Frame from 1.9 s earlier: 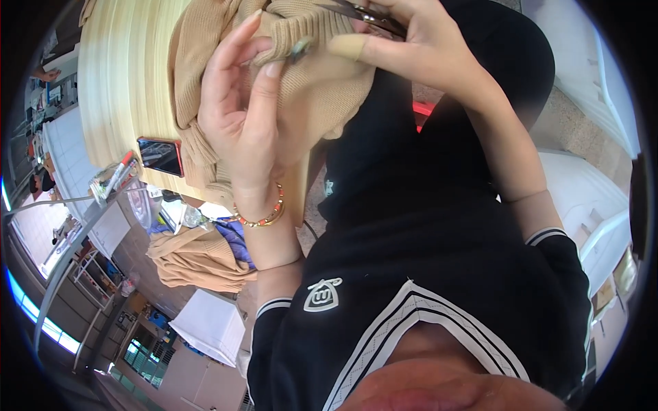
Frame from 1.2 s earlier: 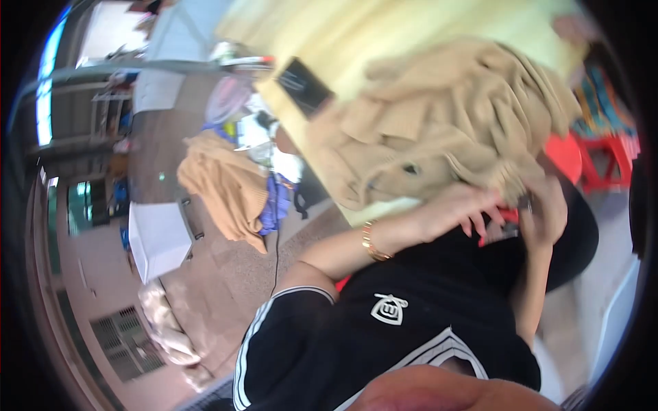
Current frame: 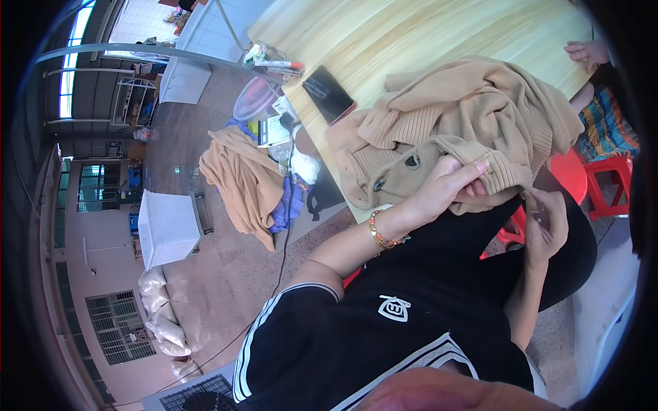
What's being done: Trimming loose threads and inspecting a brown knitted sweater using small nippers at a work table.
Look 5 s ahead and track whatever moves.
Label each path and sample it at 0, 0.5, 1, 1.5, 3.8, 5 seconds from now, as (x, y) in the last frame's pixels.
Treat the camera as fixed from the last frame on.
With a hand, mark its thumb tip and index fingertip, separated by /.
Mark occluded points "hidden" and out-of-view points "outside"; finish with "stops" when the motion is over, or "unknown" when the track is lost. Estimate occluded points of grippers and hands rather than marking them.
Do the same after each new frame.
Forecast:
brown knitted sweater: (463, 128) (476, 145) (465, 146) (460, 148) (462, 127) (445, 138)
small metal thread nippers: (537, 213) (523, 191) (504, 184) (500, 184) (569, 192) (571, 184)
left hand: (484, 163)/(490, 182) (467, 149)/(481, 164) (478, 154)/(488, 174) (481, 158)/(486, 180) (486, 160)/(492, 171) (479, 164)/(483, 169)
right hand: (530, 205)/(536, 193) (512, 193)/(525, 172) (509, 201)/(513, 179) (510, 199)/(514, 177) (561, 185)/(558, 173) (558, 182)/(555, 175)

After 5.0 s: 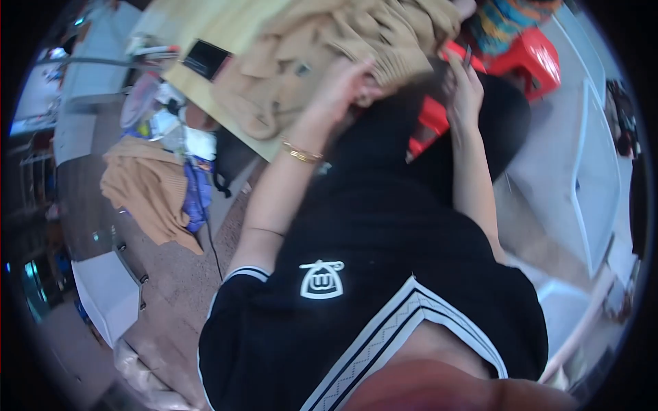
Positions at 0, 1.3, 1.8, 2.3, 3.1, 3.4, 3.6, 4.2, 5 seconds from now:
brown knitted sweater: (329, 51) (307, 58) (298, 62) (292, 68) (295, 87) (294, 85) (288, 83) (333, 52) (335, 46)
small metal thread nippers: (467, 57) (359, 58) (353, 58) (358, 51) (361, 102) (338, 80) (331, 85) (327, 79) (321, 69)
left hand: (369, 61)/(375, 68) (335, 70)/(342, 80) (339, 72)/(346, 79) (320, 86)/(335, 86) (296, 95)/(329, 106) (303, 96)/(331, 105) (300, 101)/(325, 109) (327, 112)/(341, 117) (327, 109)/(341, 115)
right hand: (453, 58)/(449, 56) (364, 61)/(356, 44) (370, 66)/(357, 48) (349, 61)/(345, 28) (364, 106)/(351, 86) (338, 89)/(328, 67) (339, 96)/(328, 75) (375, 19)/(373, 18) (292, 75)/(322, 82)

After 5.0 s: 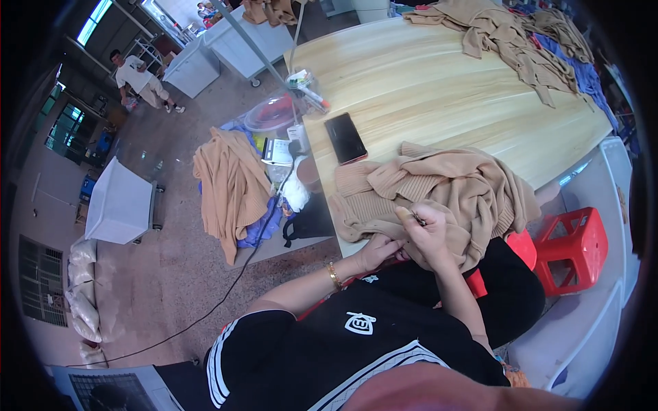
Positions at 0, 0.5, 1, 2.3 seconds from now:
brown knitted sweater: (437, 195) (437, 201) (434, 211) (447, 207)
small metal thread nippers: (418, 219) (432, 218) hidden (425, 184)
left hand: (403, 240)/(410, 249) (409, 246)/(412, 248) (414, 251)/(416, 249) (410, 245)/(406, 247)
right hand: (399, 211)/(413, 228) (414, 210)/(424, 227) (439, 170)/(441, 180) (413, 183)/(415, 197)

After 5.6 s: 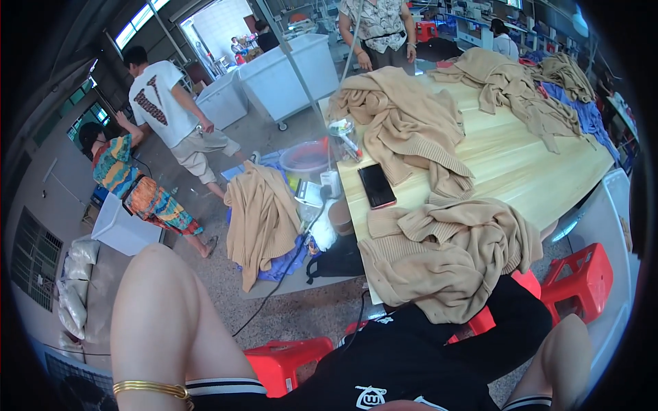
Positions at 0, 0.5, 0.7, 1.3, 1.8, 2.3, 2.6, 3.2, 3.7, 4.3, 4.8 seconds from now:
small metal thread nippers: hidden hidden hidden (495, 306) (496, 313) (497, 320) (497, 320) (498, 321) (499, 321) (496, 323) (489, 324)

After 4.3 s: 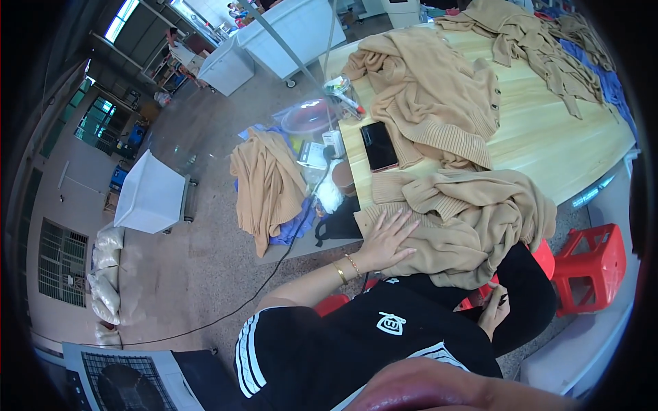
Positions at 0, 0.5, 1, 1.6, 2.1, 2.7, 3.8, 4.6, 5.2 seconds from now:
brown knitted sweater: (461, 224) (461, 224) (461, 224) (469, 205) (509, 212) (493, 201) (483, 207) stops
small metal thread nippers: (503, 300) (495, 301) (494, 302) (512, 250) (522, 201) (478, 211) (499, 225) (494, 220) (490, 222)
right hand: (500, 287)/(489, 286) (494, 291)/(486, 285) (491, 287)/(485, 281) (508, 155)/(509, 156) (500, 253)/(505, 245) (477, 211)/(484, 209) (500, 215)/(503, 214) (495, 221)/(499, 212) (493, 222)/(496, 213)

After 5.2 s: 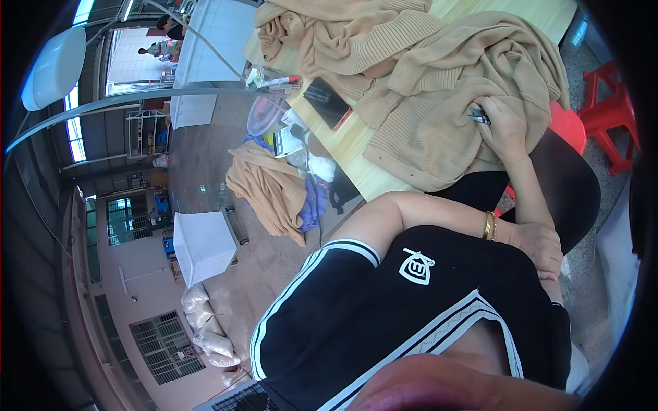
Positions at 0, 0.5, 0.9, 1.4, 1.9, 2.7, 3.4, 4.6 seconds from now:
small metal thread nippers: (479, 116) (478, 113) (480, 116) (481, 116) (482, 115) (481, 104) stops
left hand: (550, 280)/(549, 273) (553, 280)/(552, 269) (551, 282)/(550, 270) (552, 281)/(550, 270) (552, 280)/(550, 270) (131, 237)/(133, 203) (125, 209)/(136, 177) (201, 130)/(221, 111)
right hand: (482, 115)/(480, 103) (482, 114)/(480, 98) (479, 113)/(478, 102) (479, 113)/(479, 102) (482, 112)/(482, 102) (480, 101)/(479, 94) stops

